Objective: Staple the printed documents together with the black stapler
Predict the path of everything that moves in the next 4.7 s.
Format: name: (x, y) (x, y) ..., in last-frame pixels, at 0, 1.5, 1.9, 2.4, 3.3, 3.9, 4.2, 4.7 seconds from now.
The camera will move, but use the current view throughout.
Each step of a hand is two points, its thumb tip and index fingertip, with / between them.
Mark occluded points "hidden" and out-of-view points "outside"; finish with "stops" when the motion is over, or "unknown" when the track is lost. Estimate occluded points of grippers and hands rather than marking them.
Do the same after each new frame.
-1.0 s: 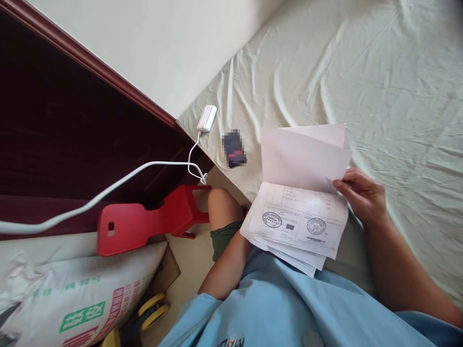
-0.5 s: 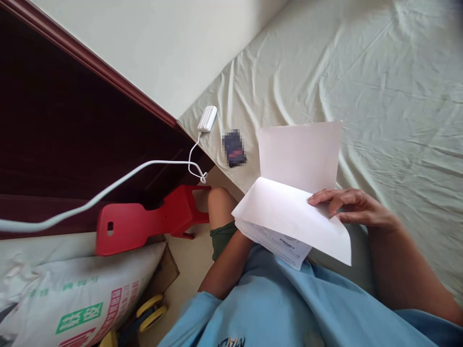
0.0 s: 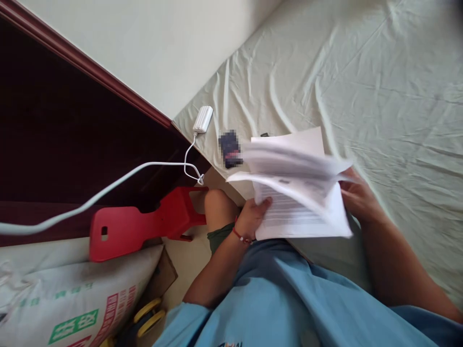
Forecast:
stack of printed documents: (297, 188) (302, 199) (300, 202) (297, 204) (302, 210) (312, 210) (319, 208) (321, 211)
left hand: (276, 197)/(279, 198) (273, 185)/(282, 189) (274, 188)/(285, 193) (273, 188)/(285, 196) (272, 179)/(276, 189) (279, 181)/(278, 183) (281, 180)/(280, 178) (285, 180)/(283, 181)
right hand: (324, 185)/(324, 163) (318, 183)/(313, 179) (327, 161)/(324, 140) (276, 157)/(269, 152) (272, 155)/(274, 162) (276, 159)/(277, 162) (278, 156)/(278, 159) (273, 160)/(278, 161)

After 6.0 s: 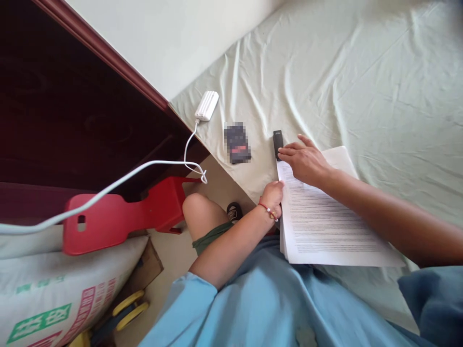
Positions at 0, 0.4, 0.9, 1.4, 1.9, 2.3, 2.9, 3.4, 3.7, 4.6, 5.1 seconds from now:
stack of printed documents: (326, 212) (324, 219) (320, 207) (326, 197) (316, 189) (315, 191) (314, 190) (312, 193) (284, 196) (244, 165) (312, 180)
left hand: (291, 182)/(290, 180) (288, 183)/(288, 192) (285, 179)/(287, 182) (295, 205)/(289, 200) (291, 205)/(292, 206) (291, 204)/(292, 202) (285, 201)/(286, 198) (290, 202)/(286, 195) (286, 198)/(284, 194) (232, 177)/(224, 170) (282, 184)/(277, 176)
right hand: (292, 159)/(275, 159) (320, 154)/(319, 137) (349, 188)/(339, 188) (357, 185)/(345, 183) (352, 187)/(348, 187) (346, 188)/(348, 190) (344, 192)/(341, 195) (344, 190)/(343, 193) (364, 184)/(358, 187) (363, 188)/(359, 192) unknown

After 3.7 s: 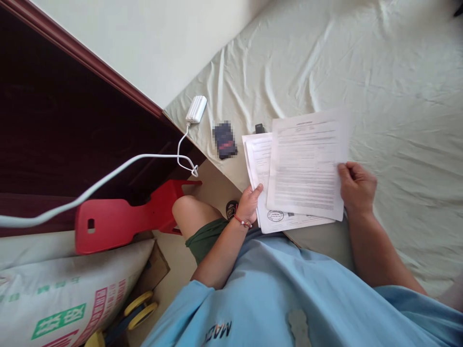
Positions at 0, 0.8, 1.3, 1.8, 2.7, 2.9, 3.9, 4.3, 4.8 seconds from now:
stack of printed documents: (266, 183) (227, 157) (290, 165) (318, 186) (307, 111) (291, 152) (287, 173) (287, 177) (291, 185)
single printed text sheet: (308, 165) (318, 167) hidden hidden hidden hidden hidden hidden hidden
left hand: (266, 183)/(268, 182) (215, 168)/(209, 163) (261, 171)/(259, 165) (294, 187)/(293, 184) (255, 149)/(259, 138) (259, 155)/(260, 149) (261, 180)/(269, 175) (257, 179)/(269, 177) (259, 181)/(269, 179)

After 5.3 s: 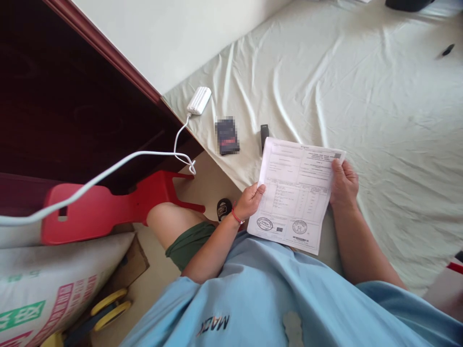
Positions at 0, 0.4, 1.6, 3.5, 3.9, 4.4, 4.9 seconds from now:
stack of printed documents: (294, 196) (293, 198) (293, 196) (292, 188) (292, 188) (291, 187) (289, 196)
left hand: (266, 185)/(271, 189) (268, 187)/(268, 197) (264, 186)/(268, 195) (260, 182)/(269, 185) (259, 183)/(270, 187) (261, 183)/(269, 186) (257, 183)/(266, 190)
right hand: (333, 159)/(328, 163) (342, 157)/(337, 168) (341, 158)/(332, 159) (325, 166)/(326, 175) (327, 165)/(322, 171) (326, 165)/(316, 163) (313, 166)/(309, 169)

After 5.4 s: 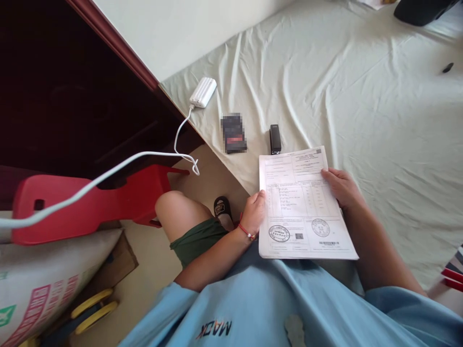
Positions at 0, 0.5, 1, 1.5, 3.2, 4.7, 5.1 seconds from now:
stack of printed documents: (302, 203) (307, 197) (308, 197) (311, 200) (299, 196) (311, 191) (310, 191)
left hand: (270, 188)/(275, 195) (274, 179)/(276, 193) (277, 180)/(281, 193) (279, 182)/(282, 196) (270, 194)/(277, 198) (284, 158)/(286, 158) (275, 161)/(286, 160)
right hand: (319, 169)/(311, 173) (322, 165)/(318, 169) (319, 150)/(311, 143) (291, 153)/(270, 143) (326, 181)/(323, 172) (336, 190)/(329, 186) (340, 189)/(331, 185)

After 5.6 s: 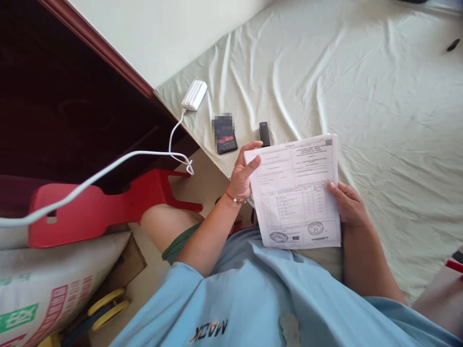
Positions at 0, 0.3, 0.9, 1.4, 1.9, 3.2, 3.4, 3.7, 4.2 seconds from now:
stack of printed documents: (295, 193) (296, 193) (295, 192) (297, 188) (300, 177) (297, 189) (298, 189) (294, 200) (296, 210)
left hand: (261, 155)/(259, 144) (264, 157)/(261, 143) (246, 143)/(263, 148) (259, 168)/(268, 164) (264, 182)/(271, 181) (266, 204)/(274, 203) (272, 209)/(278, 207) (270, 212)/(274, 213) (271, 219)/(274, 222)
right hand: (327, 184)/(320, 184) (327, 184)/(319, 184) (325, 184)/(317, 185) (329, 180)/(321, 178) (333, 176)/(326, 180) (325, 179)/(328, 182) (327, 180)/(328, 182) (327, 177)/(327, 178) (325, 177)/(330, 178)

